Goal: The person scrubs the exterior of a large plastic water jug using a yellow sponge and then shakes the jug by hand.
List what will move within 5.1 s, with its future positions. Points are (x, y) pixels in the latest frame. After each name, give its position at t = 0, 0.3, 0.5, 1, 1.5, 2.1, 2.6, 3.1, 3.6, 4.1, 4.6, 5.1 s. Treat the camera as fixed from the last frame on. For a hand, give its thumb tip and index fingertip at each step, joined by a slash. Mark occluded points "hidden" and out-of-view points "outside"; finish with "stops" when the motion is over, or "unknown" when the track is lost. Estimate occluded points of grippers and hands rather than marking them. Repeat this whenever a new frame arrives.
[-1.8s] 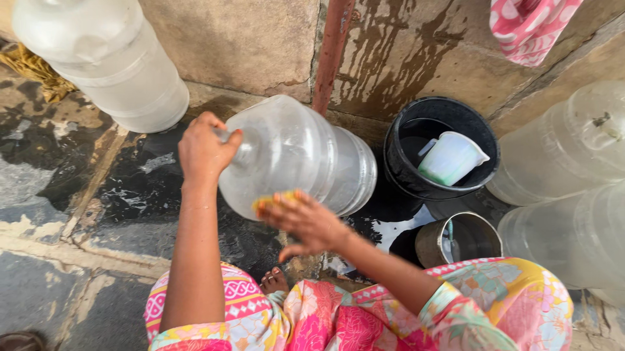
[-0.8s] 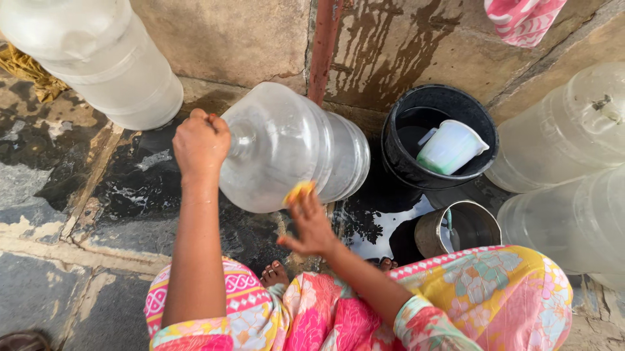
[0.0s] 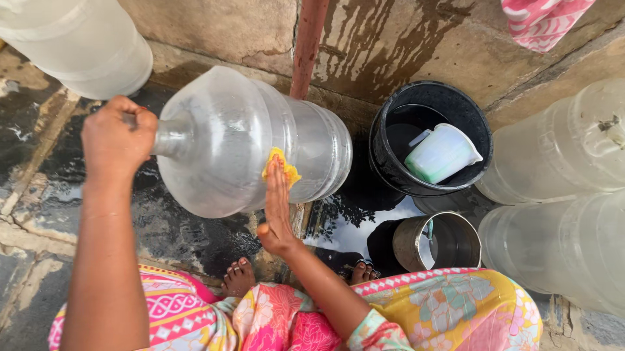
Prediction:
large clear plastic water jug: (252, 144) (253, 143) (254, 141) (255, 150) (258, 146) (259, 150) (253, 150) (247, 158) (248, 171) (250, 167) (250, 154) (256, 152)
yellow sponge: (280, 168) (345, 157) (353, 159) (357, 157) (332, 147) (287, 136) (246, 194) (211, 207) (225, 176) (202, 205) (286, 187) (317, 125)
left hand: (144, 114)/(143, 118) (137, 117)/(142, 122) (138, 115)/(144, 119) (161, 116)/(130, 116) (167, 115)/(134, 112) (182, 119)/(153, 104) (193, 110)/(169, 101) (191, 116)/(166, 107) (198, 121)/(179, 116) (194, 123)/(178, 114) (177, 112)/(161, 108) (179, 116)/(163, 110)
right hand: (271, 217)/(283, 167) (337, 171)/(349, 151) (366, 165)/(353, 160) (378, 160)/(360, 156) (315, 174)/(330, 146) (296, 176)/(292, 130) (226, 242)/(245, 186) (204, 274)/(204, 206) (180, 245)/(212, 176) (181, 277)/(193, 211) (256, 231)/(285, 187) (321, 155)/(322, 125)

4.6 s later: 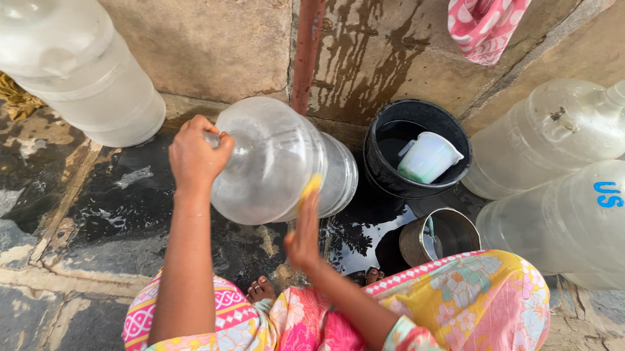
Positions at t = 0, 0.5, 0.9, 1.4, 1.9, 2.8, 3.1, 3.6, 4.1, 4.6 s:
large clear plastic water jug: (281, 163) (286, 161) (283, 159) (280, 158) (282, 157) (274, 165) (276, 168) (291, 175) (287, 177) (301, 173)
yellow sponge: (311, 187) (328, 139) (319, 159) (318, 164) (332, 162) (352, 160) (351, 161) (350, 164) (348, 166) (354, 161)
left hand: (225, 135)/(213, 133) (227, 137)/(215, 134) (222, 140)/(211, 134) (205, 144)/(198, 140) (205, 148)/(201, 145) (194, 141)/(187, 141) (193, 143)/(185, 144) (203, 144)/(191, 151) (210, 146)/(192, 151) (240, 149)/(215, 131)
right hand: (292, 225)/(310, 189) (335, 162)/(331, 139) (320, 194)/(328, 166) (320, 201)/(323, 168) (378, 181)/(349, 181) (342, 176)/(354, 162) (380, 183)/(356, 185) (402, 186)/(368, 177) (357, 170)/(349, 165) (346, 170)/(353, 157)

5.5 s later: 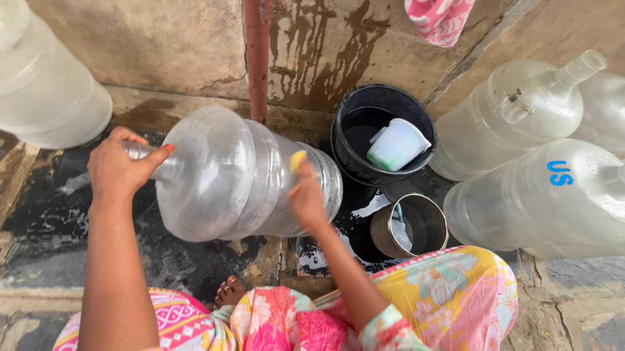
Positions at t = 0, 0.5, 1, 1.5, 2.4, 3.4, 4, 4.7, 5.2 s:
large clear plastic water jug: (246, 177) (250, 172) (248, 172) (243, 175) (248, 169) (247, 165) (244, 162) (251, 157) (249, 160)
yellow sponge: (298, 162) (251, 199) (242, 130) (274, 143) (329, 168) (342, 179) (336, 156) (314, 163) (309, 162)
left hand: (171, 153)/(142, 149) (171, 139)/(146, 140) (174, 138)/(150, 138) (164, 143)/(144, 143) (161, 140)/(148, 141) (158, 139)/(140, 147) (158, 138)/(139, 144) (173, 137)/(145, 135) (176, 143)/(148, 136)
right hand: (290, 186)/(297, 161) (244, 256)/(248, 198) (232, 170)/(234, 144) (260, 187)/(275, 148) (319, 183)/(327, 165) (364, 173)/(340, 167) (315, 176)/(332, 155) (287, 199)/(312, 165) (292, 192)/(307, 162)

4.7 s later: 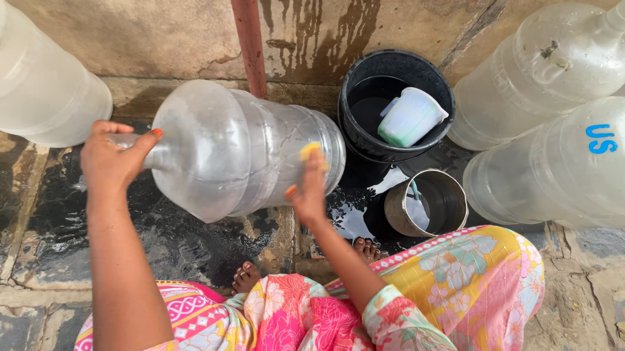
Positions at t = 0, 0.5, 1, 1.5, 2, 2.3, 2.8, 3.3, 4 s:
yellow sponge: (312, 154) (307, 154) (230, 207) (275, 186) (331, 156) (318, 147) (310, 143) (302, 139) (321, 178)
left hand: (156, 137)/(126, 137) (158, 145)/(127, 138) (157, 139)/(130, 137) (161, 136)/(135, 136) (159, 140)/(135, 141) (158, 144)/(132, 141) (159, 141)/(131, 137) (141, 138)/(115, 145) (140, 137)/(118, 142)
right hand: (286, 195)/(311, 156) (290, 189)/(306, 153) (219, 264)/(226, 207) (263, 222)/(271, 181) (308, 175)/(326, 153) (299, 176)/(314, 151) (369, 162)/(336, 162) (306, 157)/(311, 137) (367, 172)/(333, 175)

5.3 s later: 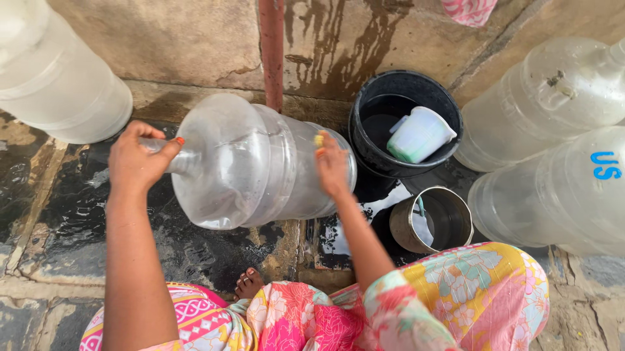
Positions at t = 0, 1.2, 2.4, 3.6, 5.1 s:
large clear plastic water jug: (260, 164) (241, 196) (252, 176) (260, 166) (235, 181)
yellow sponge: (320, 140) (219, 119) (271, 201) (341, 170) (322, 166)
left hand: (180, 145)/(158, 142) (207, 142)/(190, 145) (193, 144)/(185, 145) (180, 150)/(177, 141) (264, 160)/(258, 144)
right hand: (317, 148)/(316, 141) (224, 134)/(221, 114) (247, 255)/(266, 202) (329, 183)/(345, 162) (296, 181)/(325, 161)

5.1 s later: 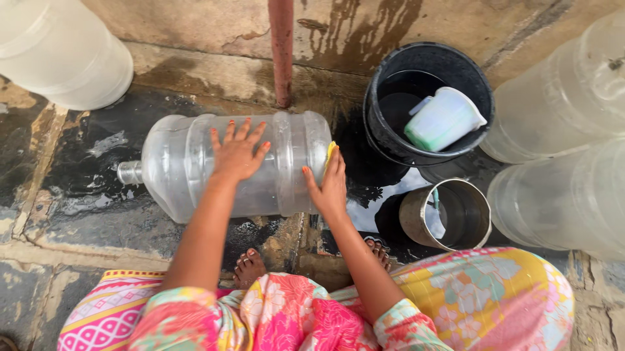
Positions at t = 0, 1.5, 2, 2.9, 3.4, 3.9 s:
large clear plastic water jug: (234, 166) (223, 167) (216, 151) stops
yellow sponge: (331, 154) (321, 158) (303, 147) (305, 154) (306, 159) (310, 148)
left hand: (266, 144)/(260, 125) (289, 140)/(281, 123) (276, 136)/(271, 125) (280, 133)/(274, 125) stops
right hand: (301, 171)/(334, 149) (314, 170)/(327, 149) (307, 152)/(303, 146) (310, 178)/(296, 175) (325, 171)/(297, 168) (330, 158)/(306, 153)

